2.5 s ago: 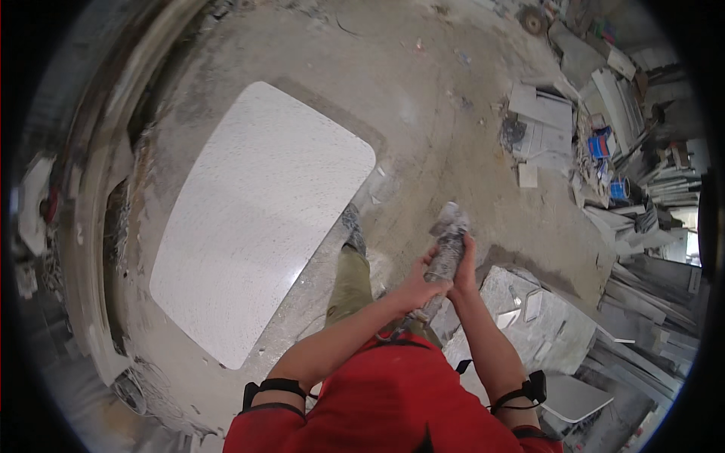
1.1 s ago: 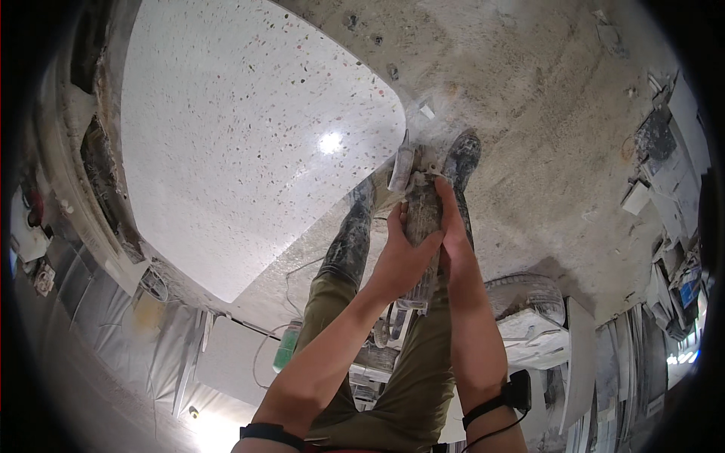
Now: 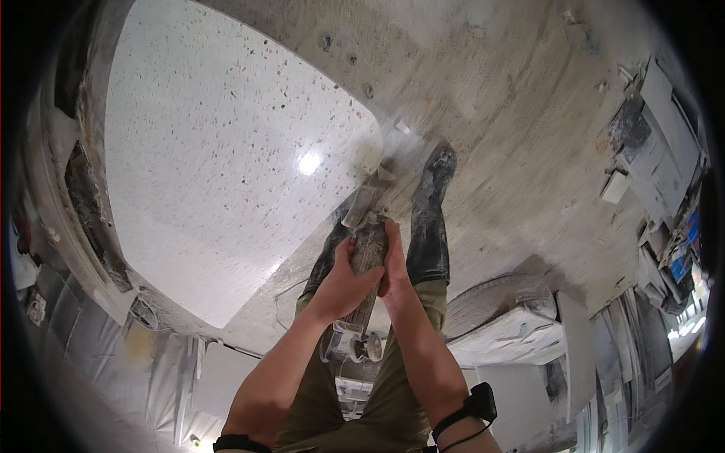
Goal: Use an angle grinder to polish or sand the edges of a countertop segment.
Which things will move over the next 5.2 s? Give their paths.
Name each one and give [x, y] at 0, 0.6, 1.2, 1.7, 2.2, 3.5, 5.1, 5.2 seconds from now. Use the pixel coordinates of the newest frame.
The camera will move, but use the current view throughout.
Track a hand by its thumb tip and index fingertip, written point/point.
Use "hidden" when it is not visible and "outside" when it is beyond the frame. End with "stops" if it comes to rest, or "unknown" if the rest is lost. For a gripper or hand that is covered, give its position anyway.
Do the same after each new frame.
dusty angle grinder: [368, 243] [450, 167] [450, 169] [440, 198] [441, 185] hidden hidden hidden
grey power cord: hidden [378, 244] [378, 244] [378, 244] [378, 244] [401, 285] outside [205, 28]
left hand: [381, 269]/[349, 239] [474, 179]/[437, 168] [474, 182]/[435, 171] [463, 211]/[421, 200] [462, 201]/[422, 188] [355, 340]/[344, 323] [48, 139]/[73, 127] unknown
right hand: [392, 218]/[360, 227] [436, 127]/[431, 151] [436, 131]/[432, 155] [438, 159]/[425, 180] [434, 146]/[423, 168] unknown

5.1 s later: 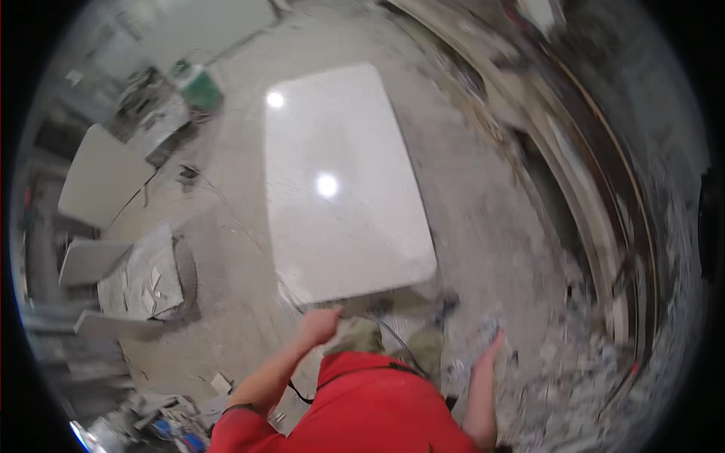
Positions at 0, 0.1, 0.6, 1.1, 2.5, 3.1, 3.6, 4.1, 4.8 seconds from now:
dusty angle grinder: [480, 351] [465, 324] [444, 306] [449, 290] [450, 289] [450, 288] [444, 299] [425, 307] [409, 308]
grey power cord: [379, 322] [337, 325] [368, 278] stops
left hand: [332, 319]/[336, 312] [324, 325]/[330, 312] [454, 308]/[435, 304] [459, 292]/[440, 292] [458, 292]/[442, 292] [459, 291]/[441, 291] [452, 302]/[434, 300] [433, 311]/[415, 306] [417, 314]/[400, 304]
right hand: [497, 326]/[482, 323] [489, 302]/[471, 301] [449, 293]/[440, 299] [450, 275]/[443, 285] [449, 275]/[442, 285] [450, 274]/[442, 284] [447, 285]/[437, 295] [433, 299]/[420, 305] [419, 302]/[406, 303]

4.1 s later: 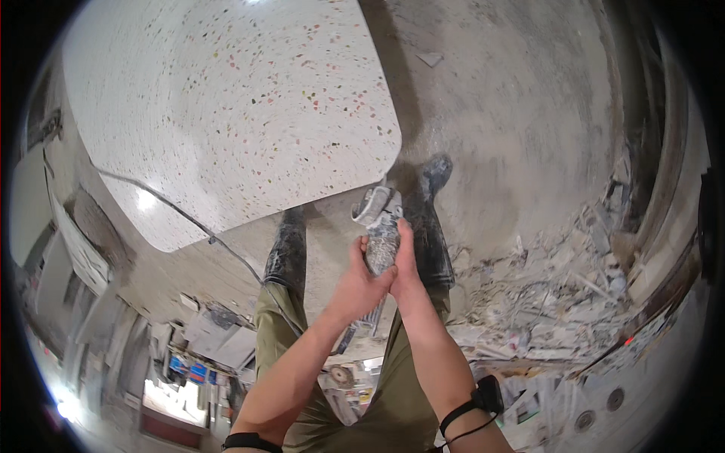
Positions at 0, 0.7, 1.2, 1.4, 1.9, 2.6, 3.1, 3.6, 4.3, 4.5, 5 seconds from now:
dusty angle grinder: [381, 245] [345, 249] [350, 247] [354, 243] [362, 244] [365, 245] [345, 247] [386, 239] [431, 217] [427, 225] [436, 213]
left hand: [395, 268]/[360, 238] [359, 274]/[326, 238] [361, 273]/[330, 234] unknown
right hand: [403, 219]/[371, 233] [370, 224]/[342, 229] [377, 224]/[345, 230] [381, 223]/[349, 229] [388, 221]/[356, 227] [392, 220]/[359, 229] [369, 227]/[339, 231] [408, 219]/[380, 224] [437, 179]/[416, 199] [437, 187]/[415, 205] [440, 173]/[420, 192]

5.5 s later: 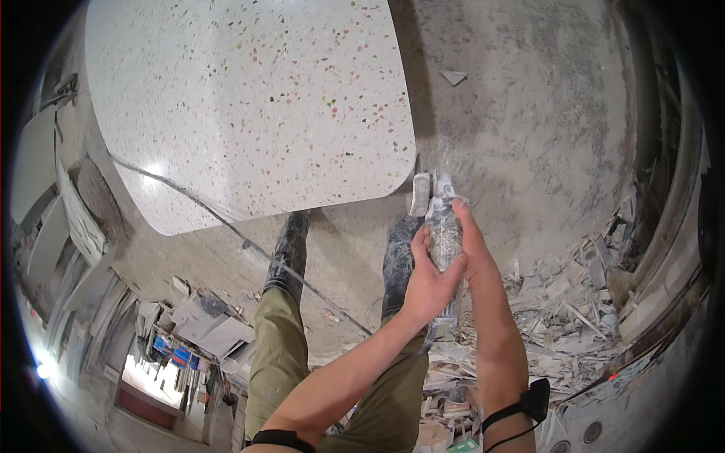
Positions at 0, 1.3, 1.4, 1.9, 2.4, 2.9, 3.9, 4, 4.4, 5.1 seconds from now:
dusty angle grinder: [443, 238] [441, 242] [440, 242] [416, 254] [429, 244] [397, 256] [430, 239] [431, 236] [426, 234] [422, 240]
left hand: [458, 258]/[423, 230] [457, 264]/[419, 235] [456, 265]/[418, 236] [428, 276]/[399, 244] [441, 265]/[410, 233] [407, 281]/[379, 243] [442, 255]/[416, 229] [446, 250]/[416, 225] [441, 247]/[410, 225] [436, 255]/[406, 230]
right hand: [454, 198]/[432, 214] [453, 203]/[429, 220] [452, 205]/[428, 222] [436, 221]/[408, 234] [446, 208]/[420, 223] [421, 228]/[388, 241] [445, 198]/[425, 204] [440, 198]/[431, 198] [437, 198]/[423, 195] [434, 205]/[421, 201]

